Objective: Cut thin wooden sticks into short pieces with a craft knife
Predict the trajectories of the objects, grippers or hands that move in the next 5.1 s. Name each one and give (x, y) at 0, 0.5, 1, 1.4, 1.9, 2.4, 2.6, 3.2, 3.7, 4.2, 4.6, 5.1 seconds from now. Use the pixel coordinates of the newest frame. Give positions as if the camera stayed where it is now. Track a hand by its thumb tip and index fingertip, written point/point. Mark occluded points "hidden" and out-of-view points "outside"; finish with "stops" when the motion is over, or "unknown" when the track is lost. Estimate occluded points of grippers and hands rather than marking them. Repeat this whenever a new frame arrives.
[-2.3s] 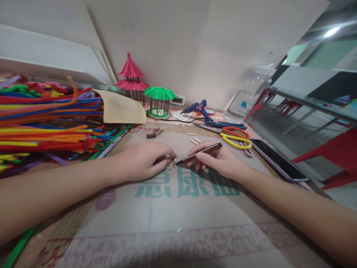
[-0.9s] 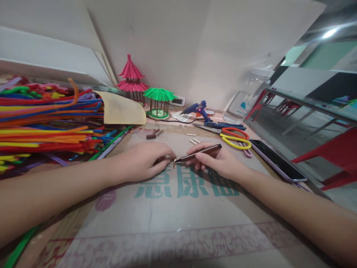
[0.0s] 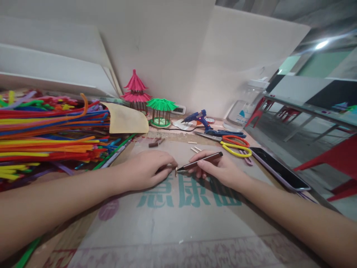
right hand: (194, 163)/(190, 164) (193, 168)/(194, 165) (192, 167)/(192, 164) (192, 166)/(191, 165) (191, 167)/(190, 164) (189, 167)/(189, 165) (188, 167)/(189, 164) (189, 166)/(190, 164) stops

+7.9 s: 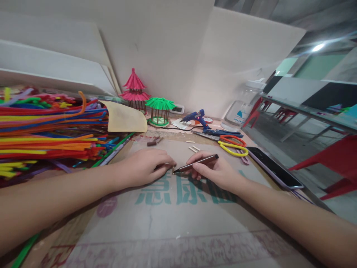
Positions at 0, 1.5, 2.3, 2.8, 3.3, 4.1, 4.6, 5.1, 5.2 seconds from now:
left hand: (167, 166)/(174, 169) (168, 166)/(176, 169) (168, 166)/(174, 169) (167, 166)/(174, 169) (167, 166)/(174, 169) (172, 175)/(173, 168) (172, 174)/(173, 165) (171, 178)/(179, 178) (171, 178)/(179, 178)
right hand: (189, 166)/(188, 166) (189, 167)/(188, 167) (189, 165)/(189, 166) (189, 166)/(189, 166) (188, 165)/(189, 166) (187, 165)/(187, 165) (188, 165)/(189, 164) (190, 161)/(190, 160) (190, 159)/(190, 159)

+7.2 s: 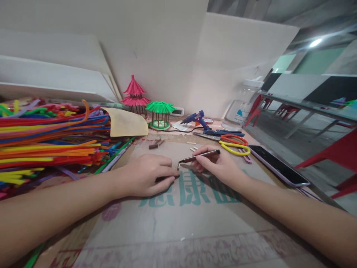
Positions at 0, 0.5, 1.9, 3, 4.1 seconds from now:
left hand: (173, 178)/(179, 178) (172, 177)/(178, 178) (173, 178)/(179, 178) (173, 176)/(178, 176) (173, 175)/(172, 178)

